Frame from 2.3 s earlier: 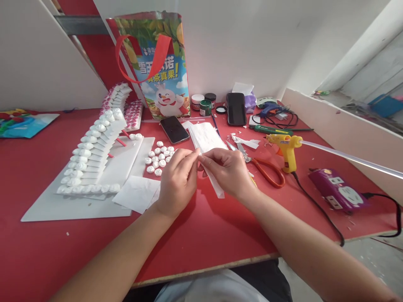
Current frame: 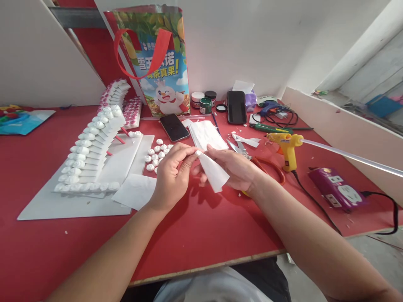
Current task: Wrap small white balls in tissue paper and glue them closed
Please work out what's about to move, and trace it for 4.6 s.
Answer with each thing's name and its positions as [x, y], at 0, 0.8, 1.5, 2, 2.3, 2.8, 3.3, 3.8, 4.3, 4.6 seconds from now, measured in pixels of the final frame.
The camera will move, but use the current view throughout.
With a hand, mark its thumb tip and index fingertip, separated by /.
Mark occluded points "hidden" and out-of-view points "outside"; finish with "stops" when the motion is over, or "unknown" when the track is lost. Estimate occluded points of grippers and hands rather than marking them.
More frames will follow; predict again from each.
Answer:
small white ball with tissue paper wrap: [211, 169] [199, 154] [204, 154] [208, 164] [210, 166] [198, 152] [204, 151] [208, 159] [201, 156] [198, 152]
right hand: [206, 144]/[198, 160] [195, 154]/[200, 162] [203, 154]/[203, 164] [213, 138]/[198, 157] [204, 151]/[198, 161] [202, 154]/[203, 164] [204, 153]/[205, 167] [210, 136]/[200, 161] [200, 154]/[201, 166] [197, 156]/[203, 169]

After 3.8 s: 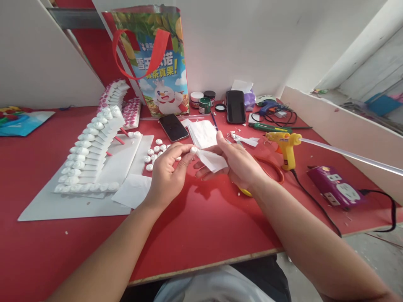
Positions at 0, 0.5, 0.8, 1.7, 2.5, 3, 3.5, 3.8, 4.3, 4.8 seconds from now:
small white ball with tissue paper wrap: [207, 159] [200, 156] [197, 152] [198, 154] stops
right hand: [209, 136]/[199, 160] [199, 153]/[200, 165] [195, 155]/[202, 169] [197, 154]/[201, 168] [193, 162]/[195, 150] [204, 148]/[206, 155] [199, 157]/[204, 159] [202, 155]/[206, 157] [214, 155]/[205, 149] [198, 157]/[204, 155]

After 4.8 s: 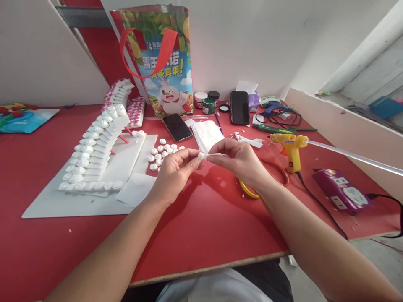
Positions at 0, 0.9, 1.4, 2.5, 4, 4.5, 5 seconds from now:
small white ball with tissue paper wrap: [205, 155] [200, 155] [210, 163] [203, 154] [206, 156] [206, 156] [210, 161]
right hand: [205, 158]/[210, 156] [208, 153]/[209, 154] [207, 154]/[205, 165] [204, 157]/[210, 166] [209, 161]/[207, 152] [217, 157]/[213, 157] [225, 135]/[216, 143]

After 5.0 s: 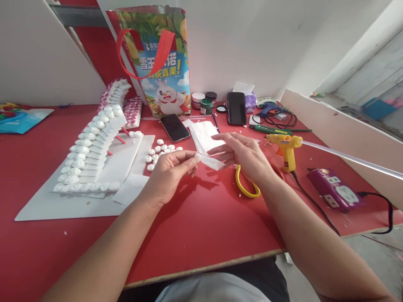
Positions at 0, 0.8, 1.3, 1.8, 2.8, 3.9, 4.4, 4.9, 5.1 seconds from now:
small white ball with tissue paper wrap: [207, 161] [198, 154] [204, 151] [200, 153] [202, 154] [202, 154] [204, 151] [203, 163] [202, 161]
left hand: [200, 158]/[202, 157] [203, 155]/[206, 156] [200, 156]/[210, 150] [203, 155]/[209, 156] [206, 156]/[209, 156] [204, 156]/[206, 153] [202, 157]/[207, 149] [204, 163]/[211, 162] [204, 160]/[207, 162]
right hand: [222, 135]/[213, 143] [197, 157]/[209, 175] [205, 154]/[209, 172] [201, 156]/[207, 171] [202, 155]/[207, 171] [203, 156]/[209, 172] [205, 155]/[209, 171] [206, 163]/[212, 175] [205, 160]/[211, 172]

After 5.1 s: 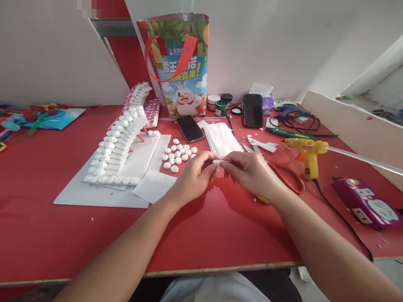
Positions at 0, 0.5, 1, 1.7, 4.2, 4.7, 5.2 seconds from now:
small white ball with tissue paper wrap: [218, 163] [221, 161] [214, 160] [208, 151] stops
yellow hot glue gun: [308, 151] [308, 151] [308, 151] [331, 138] [249, 159] stops
left hand: [220, 162]/[223, 164] [225, 161]/[222, 163] [221, 157]/[214, 159] [211, 149]/[208, 150] [217, 153]/[209, 155] stops
right hand: [221, 162]/[226, 174] [222, 161]/[228, 166] [272, 167]/[291, 183] [303, 146]/[307, 156] [235, 166]/[249, 179] stops

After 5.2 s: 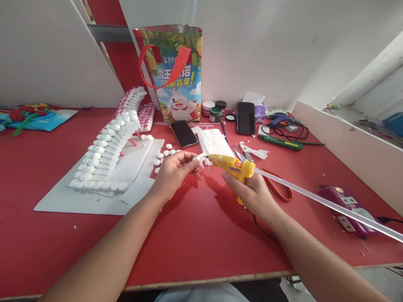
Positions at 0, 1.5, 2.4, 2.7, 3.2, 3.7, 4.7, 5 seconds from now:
small white ball with tissue paper wrap: [200, 159] [203, 162] [206, 163] [206, 163] [204, 165] [205, 167] [201, 165] [207, 166]
yellow hot glue gun: [234, 169] [299, 161] stops
left hand: [204, 159]/[198, 160] [207, 161]/[202, 163] [207, 163]/[206, 164] [207, 163]/[205, 165] [210, 164]/[203, 167] [213, 169]/[206, 171] [203, 163]/[199, 164] [206, 165]/[205, 164]
right hand: [223, 174]/[238, 188] [295, 184]/[309, 172] [214, 166]/[207, 163] [214, 168]/[206, 165] [213, 173]/[202, 166] [212, 178]/[199, 167] [221, 166]/[212, 167] [209, 169]/[209, 166]

